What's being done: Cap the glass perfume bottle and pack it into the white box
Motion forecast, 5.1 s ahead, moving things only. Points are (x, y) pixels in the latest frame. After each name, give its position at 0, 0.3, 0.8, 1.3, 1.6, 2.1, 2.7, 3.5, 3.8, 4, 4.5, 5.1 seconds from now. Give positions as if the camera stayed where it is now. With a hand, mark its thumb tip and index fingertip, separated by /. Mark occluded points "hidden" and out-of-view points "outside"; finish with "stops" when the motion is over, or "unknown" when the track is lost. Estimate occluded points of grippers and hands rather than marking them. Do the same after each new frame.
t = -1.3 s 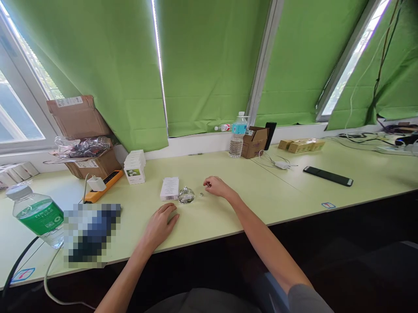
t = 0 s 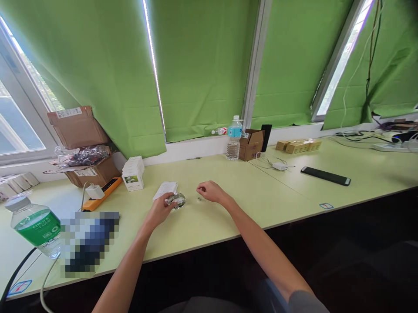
small silver spray nozzle: (199, 199) (199, 199) (198, 197) (188, 191) (182, 190) (178, 194) (178, 195) hidden hidden hidden hidden hidden
right hand: (200, 192)/(198, 194) (204, 197)/(198, 197) (200, 200)/(198, 200) (189, 192)/(188, 192) (182, 189)/(182, 190) (179, 194)/(179, 195) (180, 194)/(180, 194) (180, 196)/(179, 195) stops

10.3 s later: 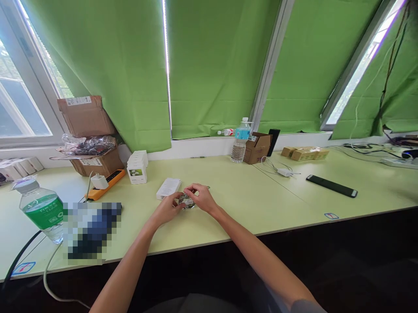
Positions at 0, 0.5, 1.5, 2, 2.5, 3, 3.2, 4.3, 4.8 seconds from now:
right hand: (186, 191)/(185, 193) (184, 192)/(189, 194) (186, 191)/(185, 192) (186, 189)/(185, 195) (186, 188)/(182, 192) (187, 188)/(182, 191) (187, 188)/(182, 191) (187, 187)/(182, 192) (195, 180)/(189, 186)

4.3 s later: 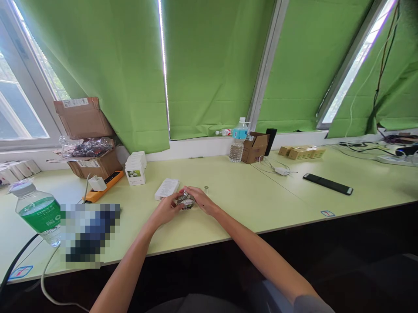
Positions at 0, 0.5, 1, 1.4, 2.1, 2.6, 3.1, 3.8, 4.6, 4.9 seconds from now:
silver perfume cap: (206, 188) hidden hidden hidden hidden (199, 193) (197, 185) (191, 183) (186, 189) (186, 190)
right hand: (185, 188)/(180, 193) (193, 180)/(187, 187) (194, 189)/(194, 180) (198, 195)/(194, 186) (195, 195)/(192, 191) (199, 198)/(195, 195) (195, 188)/(195, 182) (193, 187)/(192, 178) (188, 193)/(184, 184) (187, 194)/(183, 185)

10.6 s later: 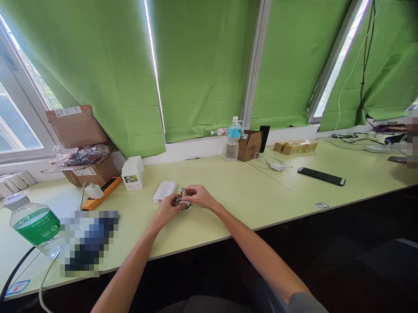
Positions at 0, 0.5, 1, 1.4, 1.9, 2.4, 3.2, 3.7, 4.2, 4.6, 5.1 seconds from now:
glass perfume bottle: (184, 202) (184, 200) (190, 191) (192, 190) (192, 189) (192, 189) (192, 189) hidden hidden hidden hidden
silver perfume cap: (183, 191) (183, 189) (191, 183) (193, 181) (193, 180) (193, 180) (193, 180) hidden hidden hidden hidden
white perfume box: (165, 191) (165, 191) (165, 191) (167, 190) (166, 193) (169, 185) (175, 186) (180, 188) stops
left hand: (186, 204)/(185, 201) (183, 200)/(181, 196) (175, 195)/(175, 195) (174, 202)/(166, 192) (171, 201)/(164, 193) (164, 188)/(164, 188) (169, 191)/(172, 186) (185, 203)/(174, 183) (188, 207)/(175, 182) stops
right hand: (183, 201)/(182, 196) (184, 200)/(183, 195) (192, 192)/(191, 186) (193, 190)/(193, 182) (194, 183)/(194, 175) (194, 182)/(192, 178) (182, 197)/(180, 193) (181, 197)/(181, 196) (182, 195)/(181, 195) (187, 187)/(184, 191) (188, 189)/(184, 193)

